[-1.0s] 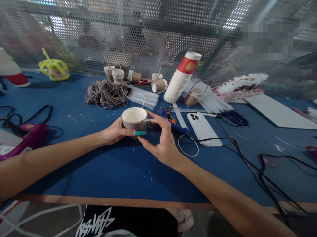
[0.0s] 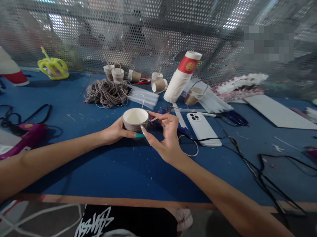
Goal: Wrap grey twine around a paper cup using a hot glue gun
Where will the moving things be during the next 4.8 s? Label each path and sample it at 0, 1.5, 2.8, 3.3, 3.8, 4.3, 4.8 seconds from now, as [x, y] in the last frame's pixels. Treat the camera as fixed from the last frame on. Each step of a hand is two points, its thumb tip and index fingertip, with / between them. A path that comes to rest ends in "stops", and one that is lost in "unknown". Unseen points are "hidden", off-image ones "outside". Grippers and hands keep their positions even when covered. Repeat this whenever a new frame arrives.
blue hot glue gun: [173, 122] [173, 122] [166, 120] [171, 118] stops
left hand: [140, 137]/[142, 117] [140, 137]/[144, 118] [129, 119]/[141, 115] [136, 127]/[139, 115] [139, 125]/[137, 110] [141, 127]/[138, 110] [142, 127]/[139, 110]
right hand: [144, 133]/[158, 120] [146, 131]/[157, 119] [167, 126]/[170, 111] [171, 121]/[171, 117] unknown

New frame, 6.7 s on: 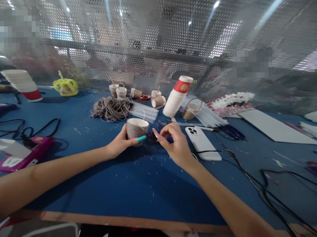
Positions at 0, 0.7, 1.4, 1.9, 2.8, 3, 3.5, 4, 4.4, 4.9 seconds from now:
left hand: [143, 138]/[137, 126] [144, 139]/[139, 128] [143, 140]/[140, 128] [143, 141]/[140, 127] [144, 141]/[141, 126] [144, 141]/[141, 127] [143, 142]/[141, 127] [145, 152]/[140, 122] [145, 153]/[139, 119] [146, 154]/[138, 119]
right hand: [155, 132]/[162, 137] [149, 136]/[150, 146] [150, 136]/[152, 148] [149, 137]/[150, 150] [151, 135]/[153, 151] [151, 136]/[153, 151] [150, 138]/[151, 152] [150, 136]/[152, 151] [148, 138]/[151, 151] [146, 141]/[149, 149]

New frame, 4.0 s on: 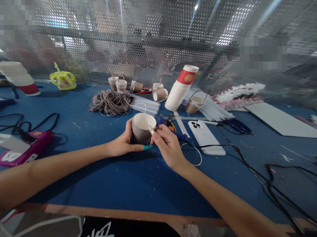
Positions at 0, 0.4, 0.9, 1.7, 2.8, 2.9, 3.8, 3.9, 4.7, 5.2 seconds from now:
paper cup wrapped in grey twine: [143, 128] [143, 128] [144, 127] [132, 118] [127, 115] [127, 115] [134, 119] [134, 118] [138, 119] [138, 119]
left hand: [146, 147]/[141, 116] [146, 148]/[139, 113] [147, 148]/[139, 112] [131, 118]/[137, 114] [119, 108]/[135, 116] [120, 109]/[134, 116] [130, 113]/[139, 120] [131, 114]/[139, 120] [132, 120]/[140, 122] [132, 121]/[139, 120]
right hand: [151, 130]/[153, 146] [149, 132]/[153, 146] [147, 136]/[150, 143] [166, 126]/[161, 124] [165, 128]/[150, 129] [160, 131]/[150, 133] [144, 124]/[146, 133] [145, 124]/[147, 134] [148, 127]/[148, 135] [148, 125]/[150, 133]

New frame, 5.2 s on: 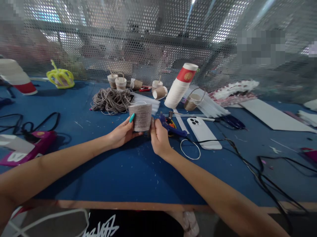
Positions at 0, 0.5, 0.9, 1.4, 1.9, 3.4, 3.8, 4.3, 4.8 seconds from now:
paper cup wrapped in grey twine: [141, 117] [140, 114] [140, 114] [139, 113] [124, 105] [132, 103] [131, 103] [133, 105] [138, 106]
left hand: [136, 119]/[142, 118] [134, 114]/[145, 119] [134, 115]/[145, 119] [133, 110]/[144, 117] [131, 110]/[123, 103] [136, 106]/[134, 102] [134, 104]/[134, 101] [137, 105]/[138, 103] [142, 111]/[139, 104]
right hand: [151, 122]/[152, 130] [152, 123]/[150, 128] [152, 123]/[151, 128] [150, 124]/[149, 127] [143, 130]/[144, 122] [137, 140]/[136, 130] stops

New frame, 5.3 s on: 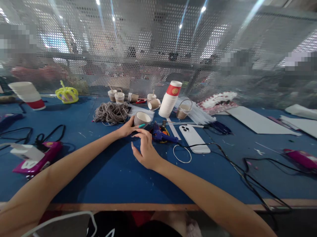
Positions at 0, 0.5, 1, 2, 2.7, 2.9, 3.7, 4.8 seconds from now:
white pleated mesh fabric: [144, 113] [144, 113] [144, 113] [145, 102] [144, 80] [154, 65] [149, 70] [140, 69]
short white cord: [140, 114] [140, 114] [140, 114] [140, 114] [133, 97] [148, 84] [141, 85] [127, 117]
left hand: [142, 127]/[140, 118] [134, 133]/[137, 123] [135, 111]/[138, 105] [140, 105]/[140, 105] [138, 90]/[141, 94] [138, 95]/[138, 83] [141, 95]/[137, 72] [133, 86]/[130, 85]
right hand: [134, 145]/[133, 137] [132, 149]/[129, 143] [132, 153]/[123, 153] [166, 70]/[169, 67] [143, 93]/[144, 94] [153, 77]/[153, 79] unknown

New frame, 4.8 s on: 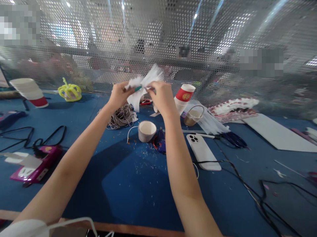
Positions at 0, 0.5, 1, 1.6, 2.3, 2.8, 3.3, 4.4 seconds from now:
white pleated mesh fabric: [146, 81] [152, 85] [150, 84] [146, 88] [143, 86] [146, 78] [155, 69] [147, 73]
left hand: [138, 90]/[135, 88] [138, 103]/[139, 85] [131, 82]/[135, 80] [124, 78]/[132, 79] [116, 73]/[119, 75] [115, 71]/[119, 71] [127, 80]/[139, 88] [131, 82]/[133, 84]
right hand: [148, 90]/[144, 89] [165, 84]/[161, 84] [169, 85]/[165, 79] [169, 89]/[166, 90] [174, 90]/[170, 91] [181, 82]/[176, 78] [178, 77]/[172, 72] unknown

